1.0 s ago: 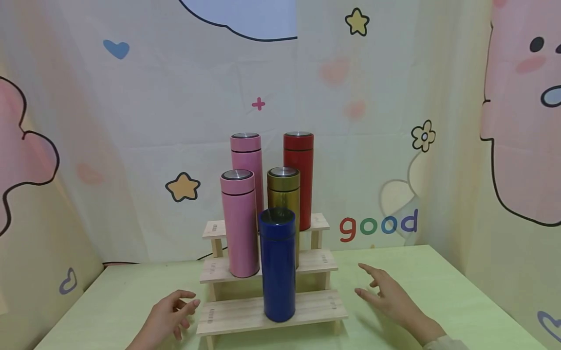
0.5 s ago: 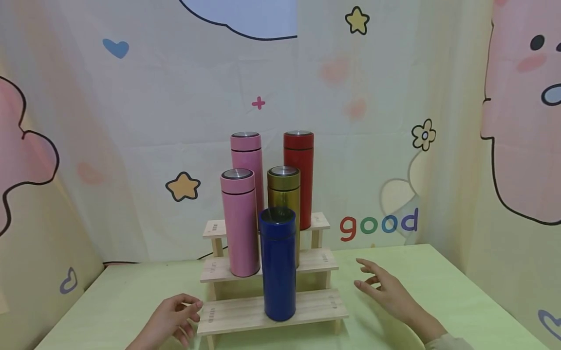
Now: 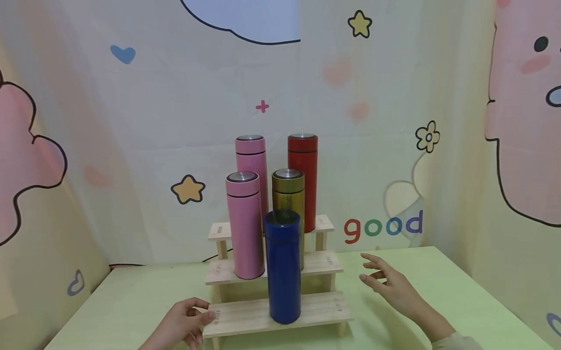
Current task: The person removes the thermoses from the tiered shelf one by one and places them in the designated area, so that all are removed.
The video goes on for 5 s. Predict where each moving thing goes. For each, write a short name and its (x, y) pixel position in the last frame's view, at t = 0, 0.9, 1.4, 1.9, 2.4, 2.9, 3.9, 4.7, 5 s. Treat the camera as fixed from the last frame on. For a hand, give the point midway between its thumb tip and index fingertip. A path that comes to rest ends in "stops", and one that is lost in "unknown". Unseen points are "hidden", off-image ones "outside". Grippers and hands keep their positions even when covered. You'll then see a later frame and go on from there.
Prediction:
red thermos: (308, 181) (308, 181) (308, 181) (308, 181) (308, 181) (308, 181) (309, 181) (327, 173) (340, 175)
right hand: (358, 257) (362, 215) (357, 179) (348, 153) (326, 145) (312, 146) (307, 148) (331, 139) (345, 140)

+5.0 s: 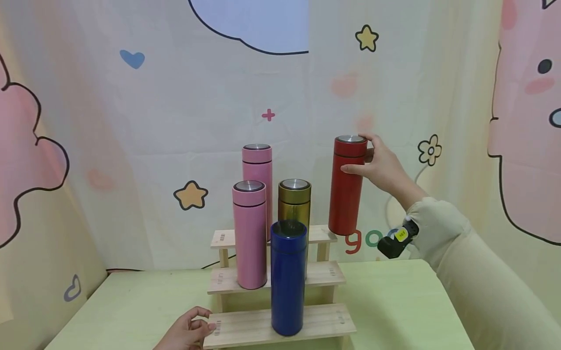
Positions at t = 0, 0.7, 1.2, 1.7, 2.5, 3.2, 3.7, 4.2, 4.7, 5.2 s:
red thermos: (346, 186) (371, 213) (383, 233) (394, 251) (401, 264) stops
right hand: (351, 151) (372, 177) (383, 198) (391, 214) (399, 228) (404, 228) (406, 204) (387, 173) (359, 146) (324, 137)

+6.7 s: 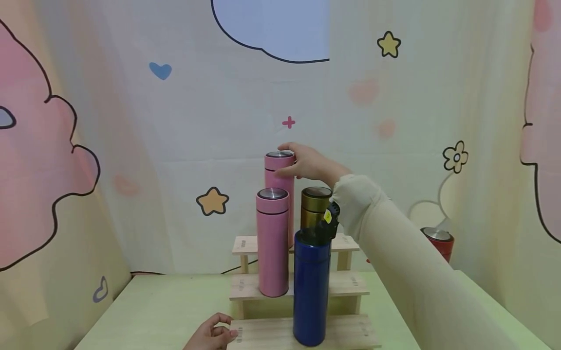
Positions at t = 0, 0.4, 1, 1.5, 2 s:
pink thermos: (280, 182) (281, 182) (292, 183) (307, 174) (326, 172)
right hand: (280, 161) (279, 163) (292, 153) (308, 140) (324, 136)

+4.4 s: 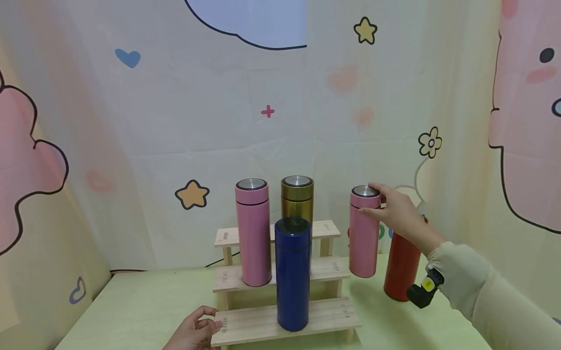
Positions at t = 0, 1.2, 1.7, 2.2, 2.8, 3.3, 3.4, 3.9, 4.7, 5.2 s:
pink thermos: (364, 231) (361, 256) stops
right hand: (361, 195) (360, 220) (362, 221) (362, 211) (362, 192) (351, 180) (347, 179) (331, 177) (307, 188) (300, 192)

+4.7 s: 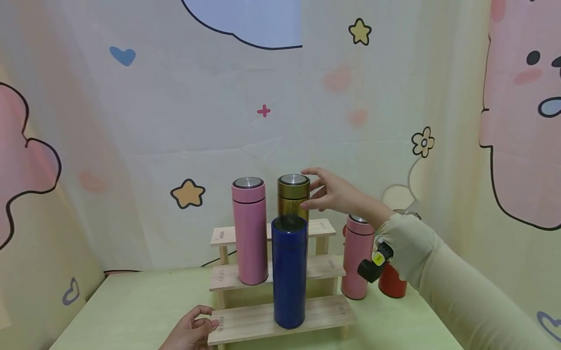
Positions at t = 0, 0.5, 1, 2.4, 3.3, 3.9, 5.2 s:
gold thermos: (294, 206) (294, 206) (294, 206) (328, 215) (362, 229) (380, 241) (408, 271)
right hand: (303, 187) (296, 191) (297, 190) (331, 178) (363, 190) (378, 203) (406, 233)

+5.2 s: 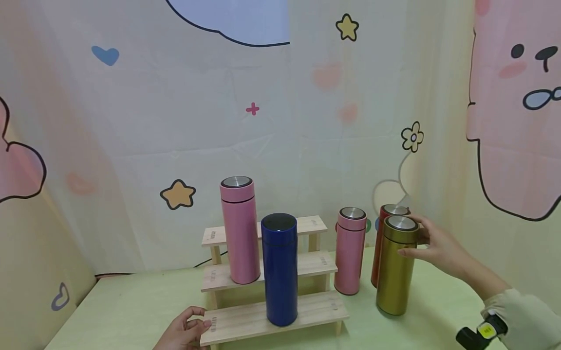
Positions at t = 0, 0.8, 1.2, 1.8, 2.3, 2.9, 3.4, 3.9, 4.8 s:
right hand: (396, 228) (403, 232) (404, 232) (407, 221) (400, 197) (364, 178) (331, 165) (303, 164) (264, 180)

